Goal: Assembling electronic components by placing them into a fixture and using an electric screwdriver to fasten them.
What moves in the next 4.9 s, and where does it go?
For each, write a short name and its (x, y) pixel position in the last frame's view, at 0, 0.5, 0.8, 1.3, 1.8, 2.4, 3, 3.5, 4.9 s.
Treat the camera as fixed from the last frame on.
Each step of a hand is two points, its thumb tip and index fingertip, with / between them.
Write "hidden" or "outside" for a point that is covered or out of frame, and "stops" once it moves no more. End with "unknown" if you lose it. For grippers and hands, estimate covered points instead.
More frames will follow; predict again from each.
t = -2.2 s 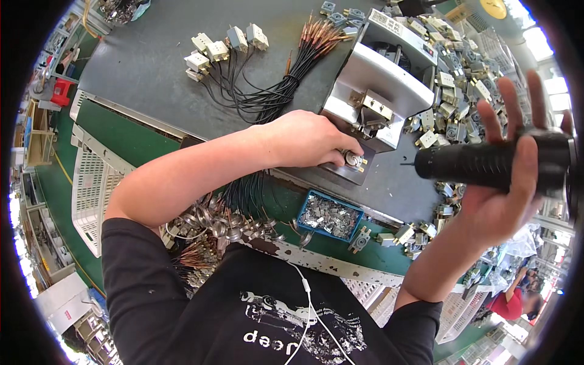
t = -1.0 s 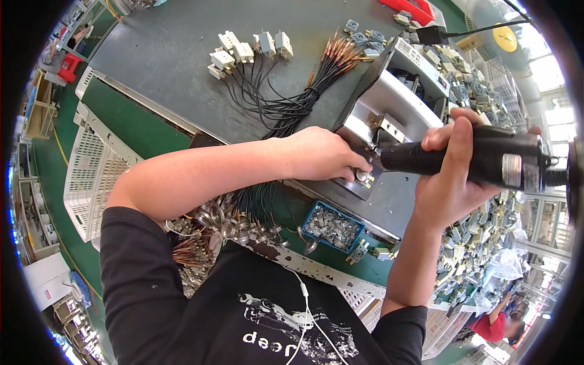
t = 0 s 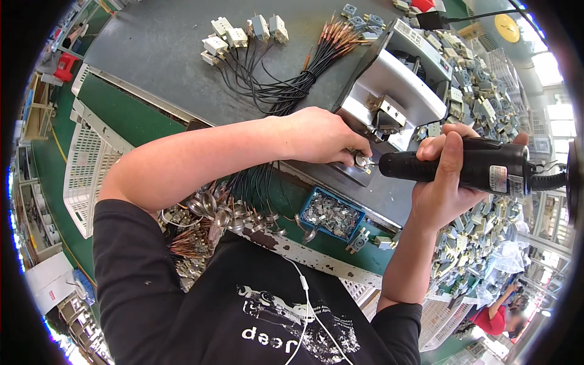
black electric screwdriver: (459, 165) (454, 159) (452, 161) (466, 179) (483, 150) (471, 115) (482, 168) (465, 147) (438, 127)
left hand: (348, 165)/(363, 155) (350, 165)/(364, 154) (348, 167)/(362, 156) (325, 213)/(325, 210) (328, 219)/(334, 214) (334, 218)/(341, 214) (345, 169)/(341, 158) (338, 162)/(342, 157) (344, 163)/(342, 146)
right hand: (455, 135)/(517, 133) (435, 127)/(510, 120) (420, 128)/(505, 119) (501, 176)/(506, 142) (494, 121)/(543, 132) (451, 79)/(514, 70) (456, 128)/(526, 124) (433, 108)/(515, 107) (402, 106)/(482, 75)

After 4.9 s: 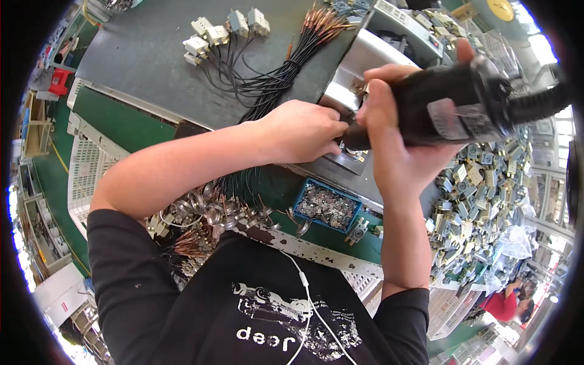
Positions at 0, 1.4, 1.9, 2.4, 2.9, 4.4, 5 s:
black electric screwdriver: (429, 109) (481, 121) stops
gray thermostat housing with brass terminals: hidden (421, 169) (386, 183) (356, 164) (348, 145) (354, 150) (354, 150)
round metal cap with black lead: hidden hidden hidden hidden hidden (299, 195) (352, 205)
left hand: (336, 154)/(333, 136) (305, 156)/(308, 140) (303, 142)/(312, 133) (299, 138)/(308, 132) (303, 135)/(310, 129) (242, 152)/(251, 153) (342, 152)/(350, 145)
right hand: (385, 88)/(473, 49) (415, 179)/(430, 158) (383, 199)/(392, 173) (358, 177)/(359, 157) (351, 158)/(356, 149) (298, 204)/(294, 187) (341, 204)/(340, 184)

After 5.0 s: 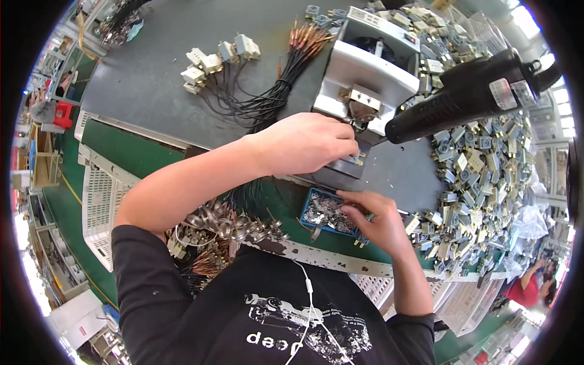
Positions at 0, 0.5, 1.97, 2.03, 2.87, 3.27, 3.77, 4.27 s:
black electric screwdriver: (461, 99) (461, 99) (461, 99) (461, 99) (461, 99) (461, 99) (460, 100) (462, 115)
round metal cap with black lead: (358, 208) (370, 203) (374, 175) (375, 173) (352, 188) (357, 153) (350, 153) (352, 155)
left hand: (340, 158)/(346, 151) (338, 156)/(345, 150) (321, 188)/(324, 182) (318, 181)/(323, 175) (330, 193)/(324, 174) (344, 168)/(360, 144) (338, 162)/(348, 147) (339, 163)/(348, 149)
right hand: (347, 209)/(343, 190) (358, 206)/(355, 177) (385, 177)/(373, 159) (385, 172)/(376, 158) (353, 199)/(346, 173) (383, 181)/(388, 157) (440, 79)/(472, 47) (479, 77)/(514, 53)

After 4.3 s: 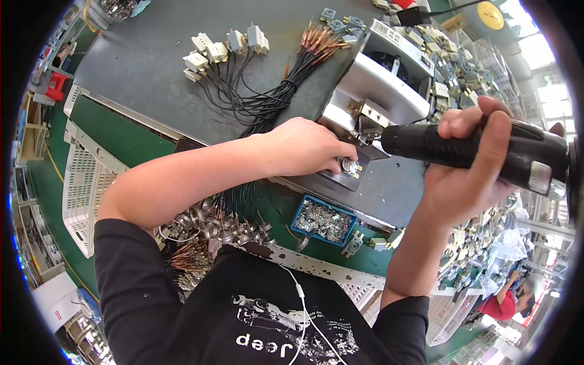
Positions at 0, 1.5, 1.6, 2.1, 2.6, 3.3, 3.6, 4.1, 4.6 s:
black electric screwdriver: (474, 151) (455, 164) (454, 164) (444, 163) (439, 162) (459, 174) (479, 184) (463, 133) (457, 113)
left hand: (335, 171)/(345, 158) (336, 171)/(348, 156) (336, 171)/(348, 156) (337, 172)/(348, 156) (336, 170)/(347, 157) (317, 219)/(318, 216) (319, 225)/(321, 221) (329, 217)/(333, 214) (338, 174)/(342, 170)
right hand: (497, 120)/(531, 101) (444, 127)/(519, 125) (441, 129)/(519, 126) (427, 130)/(506, 122) (418, 134)/(492, 113) (478, 137)/(471, 118) (537, 175)/(525, 141) (465, 98)/(525, 100) (442, 64)/(507, 74)

